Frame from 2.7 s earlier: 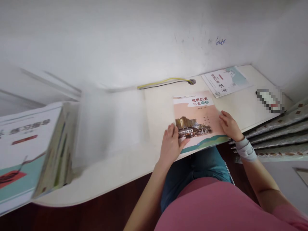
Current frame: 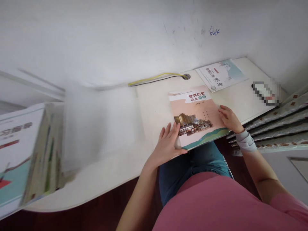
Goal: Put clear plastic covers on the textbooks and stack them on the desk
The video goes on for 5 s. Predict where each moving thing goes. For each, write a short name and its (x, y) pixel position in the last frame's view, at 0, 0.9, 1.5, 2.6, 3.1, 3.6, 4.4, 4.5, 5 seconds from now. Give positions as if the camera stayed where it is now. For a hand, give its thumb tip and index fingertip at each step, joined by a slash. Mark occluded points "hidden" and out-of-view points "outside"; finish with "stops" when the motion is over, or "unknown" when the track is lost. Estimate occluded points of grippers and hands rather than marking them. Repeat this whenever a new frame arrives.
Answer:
pink world history textbook: (196, 118) (198, 117) (194, 118) (198, 114) (191, 106) (191, 110) stops
clear plastic book cover: (173, 123) (176, 122) (176, 122) (179, 120) (184, 112) (181, 115) stops
right hand: (219, 113)/(216, 110) (215, 108)/(213, 106) (203, 109)/(196, 100) (222, 114)/(214, 106) (183, 143)/(175, 127) (178, 144)/(172, 133) (181, 142)/(177, 131) (181, 142)/(176, 131) (178, 143)/(174, 132)

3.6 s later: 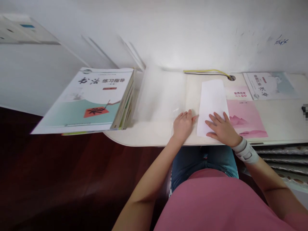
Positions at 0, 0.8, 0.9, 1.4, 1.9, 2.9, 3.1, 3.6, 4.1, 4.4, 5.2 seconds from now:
pink world history textbook: (230, 109) (231, 110) (230, 110) (230, 110) (228, 110) (225, 114) (226, 114) (226, 115) (225, 116) (225, 112) (222, 110)
left hand: (196, 117)/(191, 111) (190, 121)/(190, 120) (195, 124)/(191, 118) (193, 122)/(194, 118) (195, 124)/(195, 119) (198, 130)/(198, 124) (198, 130)/(198, 122) (194, 110)/(194, 108) (193, 112)/(194, 111) (201, 122)/(199, 116) (198, 126)/(198, 114)
right hand: (207, 134)/(205, 122) (210, 133)/(209, 123) (210, 133)/(208, 122) (207, 133)/(206, 123) (205, 136)/(203, 125) (198, 105)/(199, 96) (198, 105)/(200, 96) (197, 106)/(196, 97) (194, 107)/(192, 98) (195, 103)/(194, 94) (203, 133)/(198, 117)

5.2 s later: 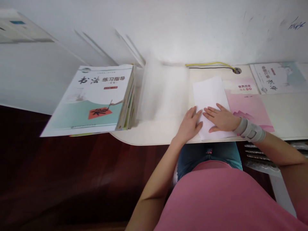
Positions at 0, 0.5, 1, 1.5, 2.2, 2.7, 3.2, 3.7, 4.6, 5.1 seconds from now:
pink world history textbook: (228, 107) (229, 106) (229, 106) (229, 106) (226, 107) (226, 108) (225, 110) (224, 109) (222, 111) (221, 112)
clear plastic book cover: (223, 108) (224, 107) (224, 107) (225, 108) (223, 108) (222, 109) (222, 111) (220, 110) (219, 111) (218, 113)
left hand: (203, 123)/(202, 111) (199, 124)/(203, 117) (203, 121)/(205, 118) (203, 122)/(204, 117) (205, 123)/(204, 118) (214, 121)/(209, 108) (208, 120)/(205, 107) (213, 125)/(206, 109) unknown
right hand: (208, 130)/(202, 114) (206, 140)/(202, 127) (205, 139)/(202, 136) (203, 139)/(203, 140) (222, 121)/(224, 104) (220, 125)/(224, 107) (222, 123)/(219, 111) (218, 106)/(219, 93) (217, 113)/(216, 98) (215, 117)/(211, 103)

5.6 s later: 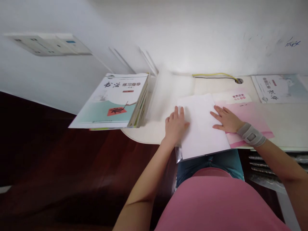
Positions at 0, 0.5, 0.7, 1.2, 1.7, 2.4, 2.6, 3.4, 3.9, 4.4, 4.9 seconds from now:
pink world history textbook: (219, 123) (219, 124) (219, 123) (234, 118) (229, 119) (226, 119) stops
clear plastic book cover: (217, 123) (215, 125) (213, 126) (234, 120) (230, 121) (226, 120) stops
left hand: (186, 122)/(182, 108) (173, 123)/(163, 106) (176, 113)/(162, 93) (215, 109)/(211, 99) (206, 112)/(202, 104) (207, 94)/(209, 90) (204, 95)/(207, 91) (226, 108)/(225, 100) (222, 107)/(219, 99) (211, 105)/(206, 97) (200, 96)/(196, 95)
right hand: (213, 126)/(210, 112) (216, 152)/(212, 135) (228, 142)/(223, 130) (261, 124)/(265, 116) (256, 100)/(254, 98) (251, 101)/(247, 98) (247, 99)/(243, 97) (227, 104)/(225, 98) (226, 105)/(226, 99) (235, 109)/(236, 102) (244, 99)/(249, 99)

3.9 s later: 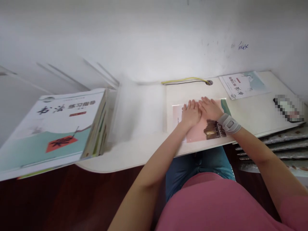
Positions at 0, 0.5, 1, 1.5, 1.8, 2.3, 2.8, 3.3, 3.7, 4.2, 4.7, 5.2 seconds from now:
left hand: (198, 110)/(194, 103) (187, 110)/(181, 103) (174, 103)/(170, 103) (176, 102)/(176, 104) (176, 102)/(176, 100) (199, 109)/(192, 102) (196, 110)/(192, 103) (181, 109)/(174, 104) (177, 105)/(171, 97) (178, 102)/(175, 102) (177, 103)/(173, 101) (179, 105)/(178, 102)
right hand: (202, 108)/(201, 101) (211, 109)/(211, 102) (217, 98)/(222, 98) (222, 95)/(222, 96) (221, 95)/(221, 94) (221, 95)/(221, 94) (196, 111)/(195, 104) (211, 106)/(213, 99) (212, 104)/(211, 99) (221, 101)/(219, 100) (223, 93)/(228, 100) (217, 99)/(217, 95)

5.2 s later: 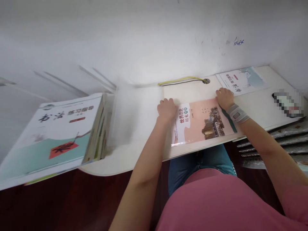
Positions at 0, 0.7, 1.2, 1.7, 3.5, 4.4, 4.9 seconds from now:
pink world history textbook: (203, 122) (201, 121) (201, 121) (202, 120) hidden (242, 81) (242, 81)
clear plastic book cover: (203, 124) (201, 122) (201, 123) (202, 122) hidden (241, 81) (241, 81)
left hand: (176, 105)/(175, 103) (182, 109)/(181, 104) (181, 101)/(178, 105) (176, 128)/(174, 126) unknown
right hand: (214, 97)/(214, 93) (213, 106)/(212, 98) (212, 106)/(212, 98) (211, 106)/(211, 99) (225, 120)/(221, 120) (213, 132)/(210, 130) (178, 134)/(175, 125)

